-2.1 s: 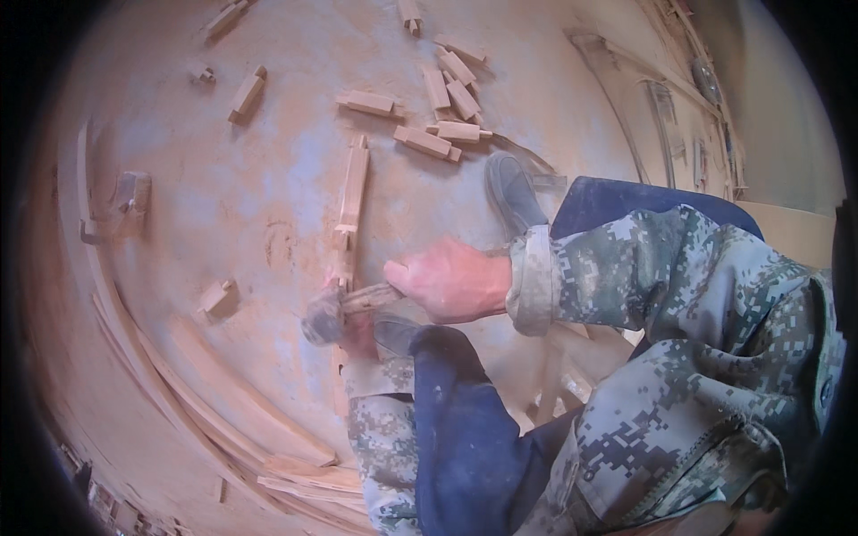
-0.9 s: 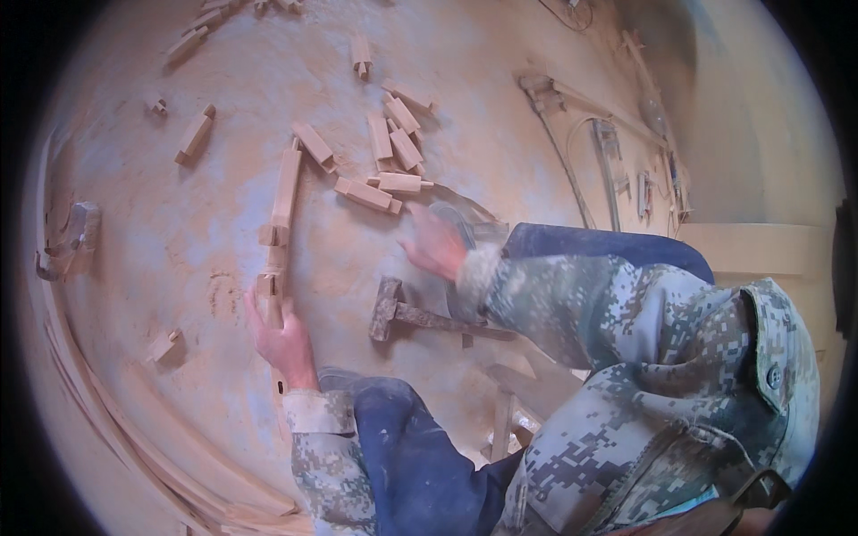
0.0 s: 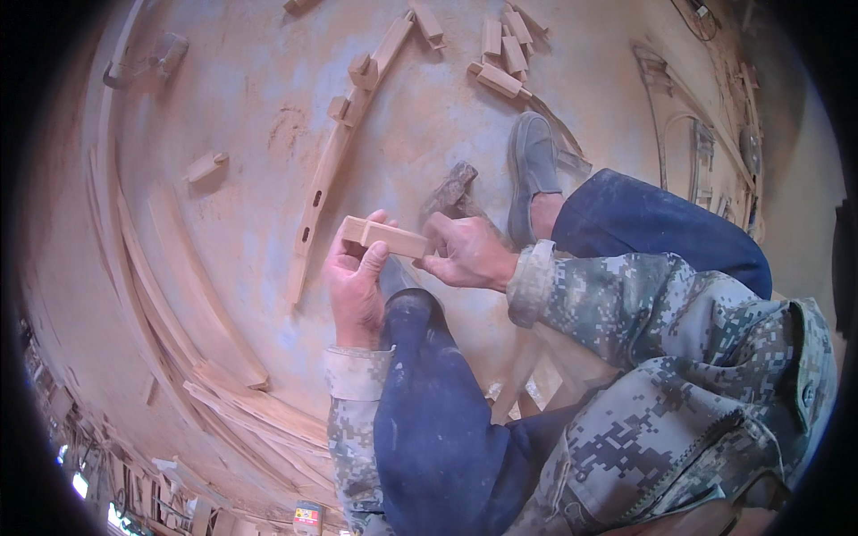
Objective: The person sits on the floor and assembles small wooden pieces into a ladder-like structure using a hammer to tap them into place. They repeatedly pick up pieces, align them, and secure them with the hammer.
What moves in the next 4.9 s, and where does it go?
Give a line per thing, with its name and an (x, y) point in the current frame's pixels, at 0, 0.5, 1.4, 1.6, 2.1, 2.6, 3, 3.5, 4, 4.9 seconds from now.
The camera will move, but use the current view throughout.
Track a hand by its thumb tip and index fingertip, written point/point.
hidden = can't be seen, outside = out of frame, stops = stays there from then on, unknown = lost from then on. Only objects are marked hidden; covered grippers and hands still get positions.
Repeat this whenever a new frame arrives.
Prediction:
short sledge hammer with wooden handle: (459, 200) (459, 200) (475, 213) (475, 214) (464, 223) (341, 227) (311, 349) (449, 212) (473, 215) (467, 204)
curved wooden rail with fitted blocks: (332, 157) (332, 157) (332, 157) (332, 157) (332, 157) (332, 157) (332, 157) (343, 136) (362, 121) (349, 134)
short wooden tenon block: (385, 239) (384, 229) (301, 225) (300, 223) (308, 215) (320, 208) (319, 216) (311, 210) (328, 188) (333, 179)
short wooden tenon block: (499, 80) (499, 80) (499, 80) (499, 80) (499, 80) (499, 80) (499, 80) (499, 80) (508, 87) (337, 250)
left hand: (384, 241)/(363, 212) (360, 240)/(332, 224) (315, 227)/(293, 218) (317, 222)/(297, 213) (324, 214)/(301, 203) (329, 215)/(311, 202) (334, 213)/(314, 209) (331, 207)/(309, 197) (329, 231)/(297, 212) (343, 265)/(311, 236)
right hand: (422, 260)/(435, 238) (424, 249)/(416, 254) (490, 233)/(492, 215) (492, 240)/(489, 225) (475, 267)/(473, 257) (402, 248)/(390, 231) (381, 296)/(363, 274) (465, 248)/(468, 238) (519, 108)/(520, 99) (480, 224)/(481, 194)

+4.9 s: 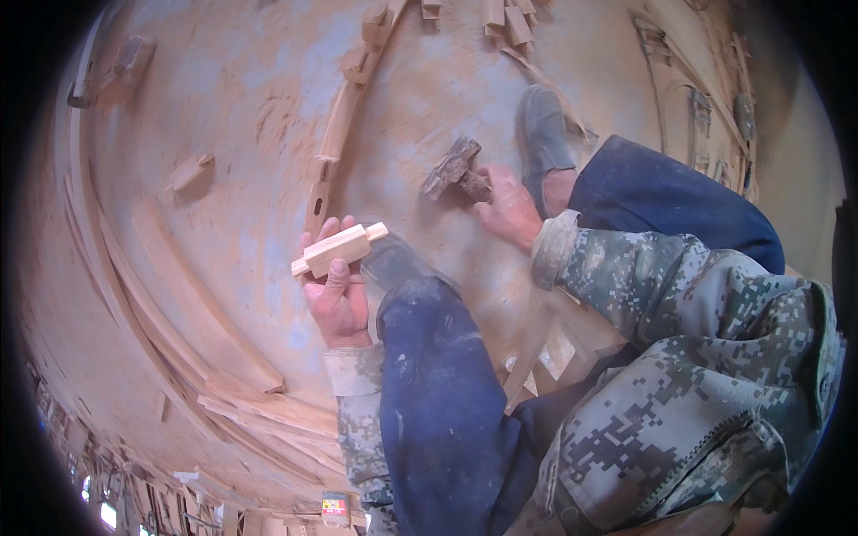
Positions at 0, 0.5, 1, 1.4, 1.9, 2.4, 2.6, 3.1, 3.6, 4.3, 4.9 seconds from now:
short sledge hammer with wooden handle: (469, 182) (472, 180) (470, 181) (472, 181) (458, 197) (459, 211) (459, 211) (459, 211) (459, 211) (459, 211) (472, 186)
short wooden tenon block: (338, 249) (315, 273) (308, 282) (307, 294) (290, 285) (239, 218) stops
short wooden tenon block: (517, 25) (517, 25) (517, 25) (517, 25) (517, 25) (517, 25) (517, 25) (475, 72) (377, 211) (335, 242) (288, 223)
left hand: (344, 259)/(309, 230) (321, 293)/(276, 256) (315, 300)/(260, 259) (310, 313)/(259, 270) (287, 296)/(270, 273) (259, 283)/(246, 275) (280, 295)/(264, 294) (319, 271)/(304, 254) (385, 222)/(360, 189) (354, 239)/(342, 228) (311, 216)/(292, 209)
right hand: (483, 202)/(483, 170) (496, 213)/(496, 190) (491, 207)/(493, 187) (491, 204)/(492, 189) (481, 222)/(480, 198) (478, 180)/(478, 165) (503, 67)/(522, 58) (472, 100)/(481, 83) (400, 242)/(402, 214) (425, 235)/(414, 210) (484, 231)/(488, 223)

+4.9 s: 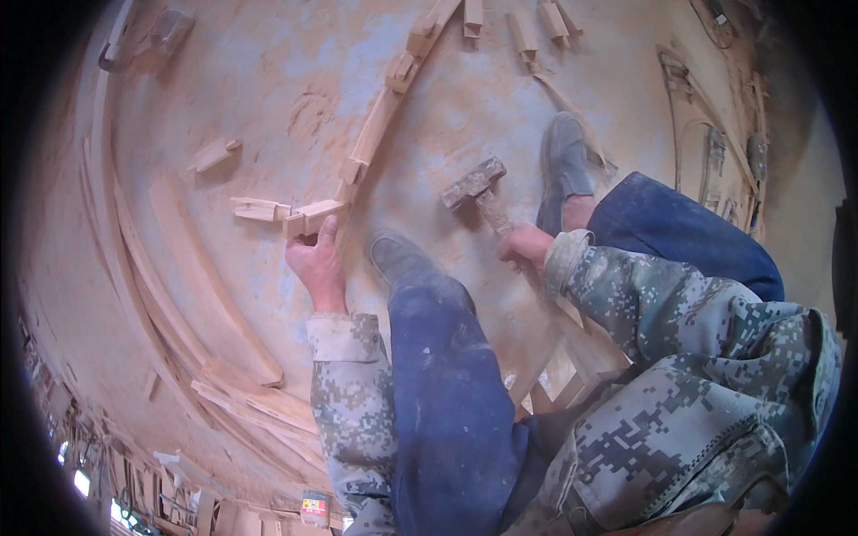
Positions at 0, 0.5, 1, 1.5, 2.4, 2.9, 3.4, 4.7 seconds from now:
short sledge hammer with wooden handle: (489, 204) (485, 209) (488, 213) (480, 213) (348, 257) (345, 282) (376, 225) (405, 174)
curved wooden rail with fitted blocks: (375, 125) (375, 125) (375, 125) (375, 125) (375, 125) (376, 128) (380, 128) (393, 124)
short wooden tenon block: (315, 216) (307, 217) (316, 227) (315, 214) (336, 211) (335, 220) hidden (334, 218)
left hand: (333, 215)/(314, 206) (331, 214)/(318, 209) (318, 227)/(315, 213) (333, 216)/(313, 208) (349, 220)/(327, 209) (348, 217)/(325, 212) (348, 221)/(339, 205) (356, 210)/(346, 198)
right hand: (497, 248)/(501, 241) (495, 258)/(503, 252) (489, 257)/(495, 256) (488, 259)/(488, 250) (431, 262)/(428, 249) (423, 280)/(418, 261) (428, 241)/(424, 225) (443, 201)/(437, 177)

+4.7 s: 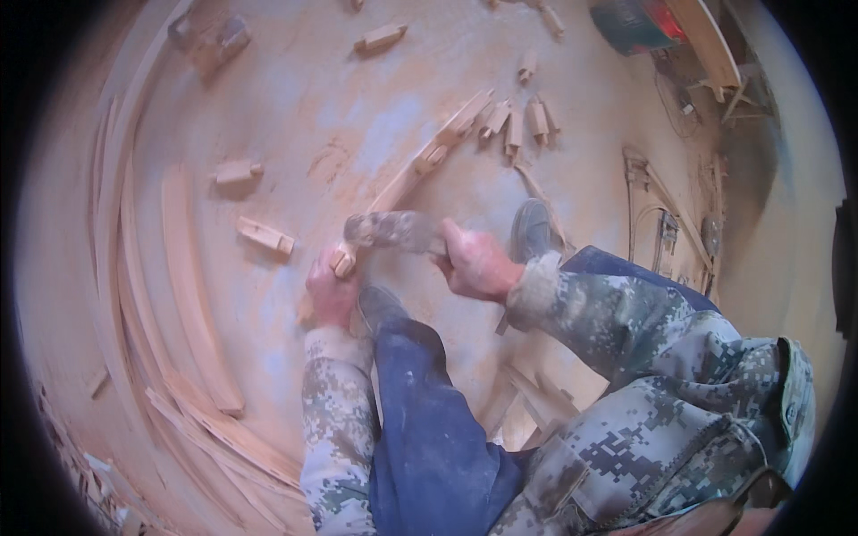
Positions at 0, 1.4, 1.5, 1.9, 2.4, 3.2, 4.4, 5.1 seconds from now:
short sledge hammer with wooden handle: (409, 236) (441, 199) (468, 217) (452, 213) (509, 158) (496, 167) (461, 273) (524, 293)
curved wooden rail with fitted blocks: (395, 192) (371, 228) (361, 235) (367, 231) (369, 229) (362, 234) (366, 215) (419, 114)
short wooden tenon block: hidden (341, 270) (336, 274) (340, 269) (340, 275) (333, 279) (371, 267) (455, 244)
short wooden tenon block: (345, 261) (318, 303) (313, 305) (318, 301) (316, 304) (309, 311) (335, 303) (362, 288)
left hand: (345, 265)/(339, 251) (324, 301)/(313, 289) (324, 302)/(311, 289) (327, 298)/(316, 285) (324, 299)/(316, 287) (320, 304)/(309, 294) (311, 278)/(310, 260) (274, 221)/(250, 208)
right hand: (438, 266)/(437, 243) (457, 228)/(459, 210) (454, 233)/(459, 213) (450, 232)/(459, 217) (487, 196)/(494, 167) (476, 200)/(480, 177) (472, 274)/(473, 269) (528, 151)/(491, 139)

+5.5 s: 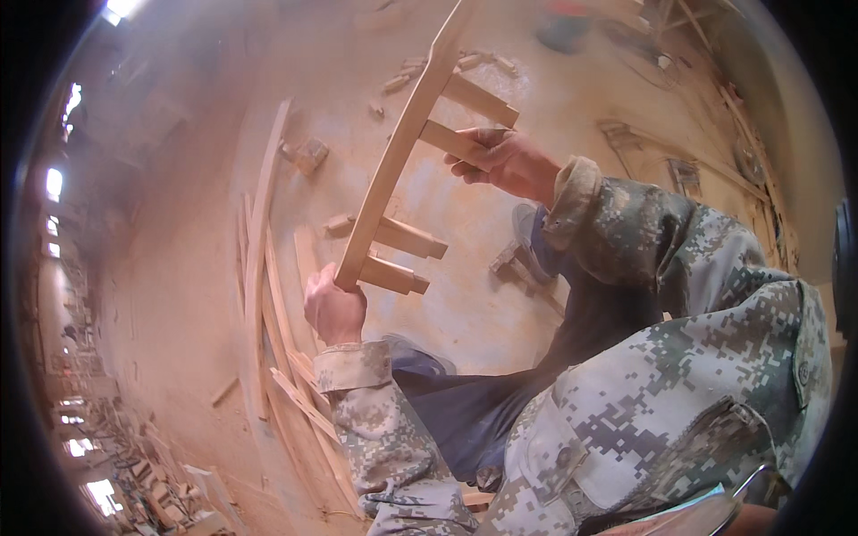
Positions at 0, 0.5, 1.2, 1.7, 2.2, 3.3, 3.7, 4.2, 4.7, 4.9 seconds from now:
curved wooden rail with fitted blocks: (389, 174) (398, 164) (379, 196) (347, 249) (355, 245) (358, 281) (357, 285) (364, 286) (371, 279) (384, 282)
short wooden tenon block: (409, 240) (424, 255) (464, 264) (464, 258) hidden (445, 310) (450, 307) (452, 294) (464, 288) (463, 290)
short wooden tenon block: (393, 276) (414, 294) (474, 292) (482, 268) hidden (497, 312) (507, 317) (510, 301) (522, 298) (522, 297)
left hand: (348, 279)/(339, 266) (370, 300)/(361, 275) (436, 281)/(424, 260) (411, 258)/(395, 240) (403, 256)/(389, 235) (345, 284)/(341, 261) (344, 283)/(348, 263) (340, 282)/(342, 263) (351, 275)/(349, 256) (352, 274)/(352, 256)
right hand: (468, 148)/(454, 149) (476, 158)/(453, 149) (450, 186)/(431, 172) (423, 232)/(405, 208) (412, 265)/(397, 236) (429, 276)/(427, 265) (421, 280)/(427, 295) (414, 273)/(425, 304) (416, 264)/(426, 297) (419, 268)/(430, 296)

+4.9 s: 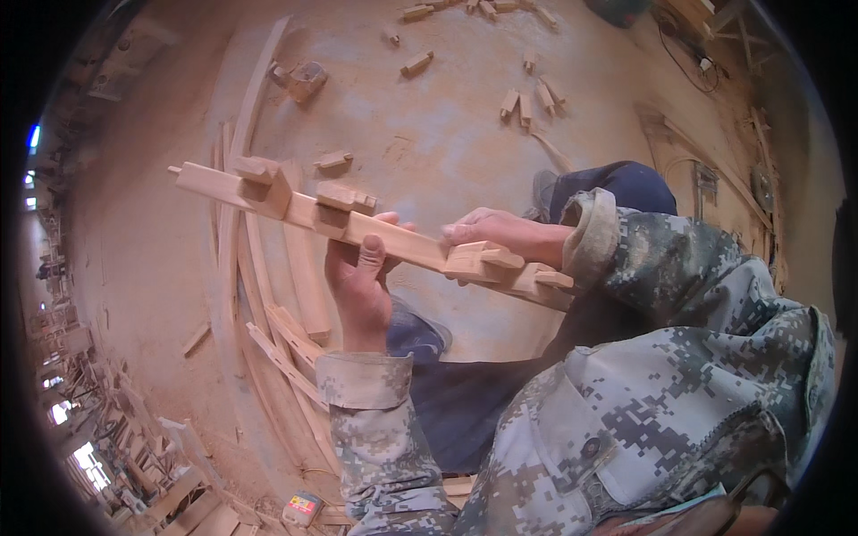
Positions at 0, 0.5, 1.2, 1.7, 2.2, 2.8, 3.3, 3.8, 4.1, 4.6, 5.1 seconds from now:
curved wooden rail with fitted blocks: (398, 243) (390, 244) (391, 255) (412, 144) (608, 83) (699, 122) (688, 124) (675, 138) (685, 136) (661, 122) (465, 172)
short wooden tenon block: (483, 263) (477, 275) (506, 294) (506, 265) (599, 139) (705, 153) (697, 177) (672, 204) (674, 205) (624, 188) hidden
short wooden tenon block: (543, 280) (540, 297) (558, 304) (538, 304) (600, 214) (717, 224) (700, 255) (673, 269) (675, 268) (611, 234) hidden
curved wooden rail with four slots: (304, 261) (304, 261) (304, 261) (304, 261) (304, 261) (269, 247) (283, 245) (442, 198) (449, 202) (451, 205) hidden
left hand: (368, 231)/(365, 210) (376, 233)/(373, 214) (319, 234)/(325, 216) (248, 291)/(233, 276) (309, 318)/(299, 316) (337, 329)/(307, 325) (347, 325)/(335, 321) (408, 285)/(404, 271) (401, 300)/(393, 281) (366, 312)/(347, 302) (388, 292)/(350, 250)
right hand: (438, 232)/(442, 263) (438, 241)/(439, 266) (446, 269)/(446, 280) (478, 229)/(467, 215) (605, 103)/(589, 96) (706, 141)/(697, 142) (691, 150)/(688, 144) (671, 166)/(661, 154) (679, 164)/(671, 153) (641, 155)/(640, 140) (453, 201)/(447, 191)

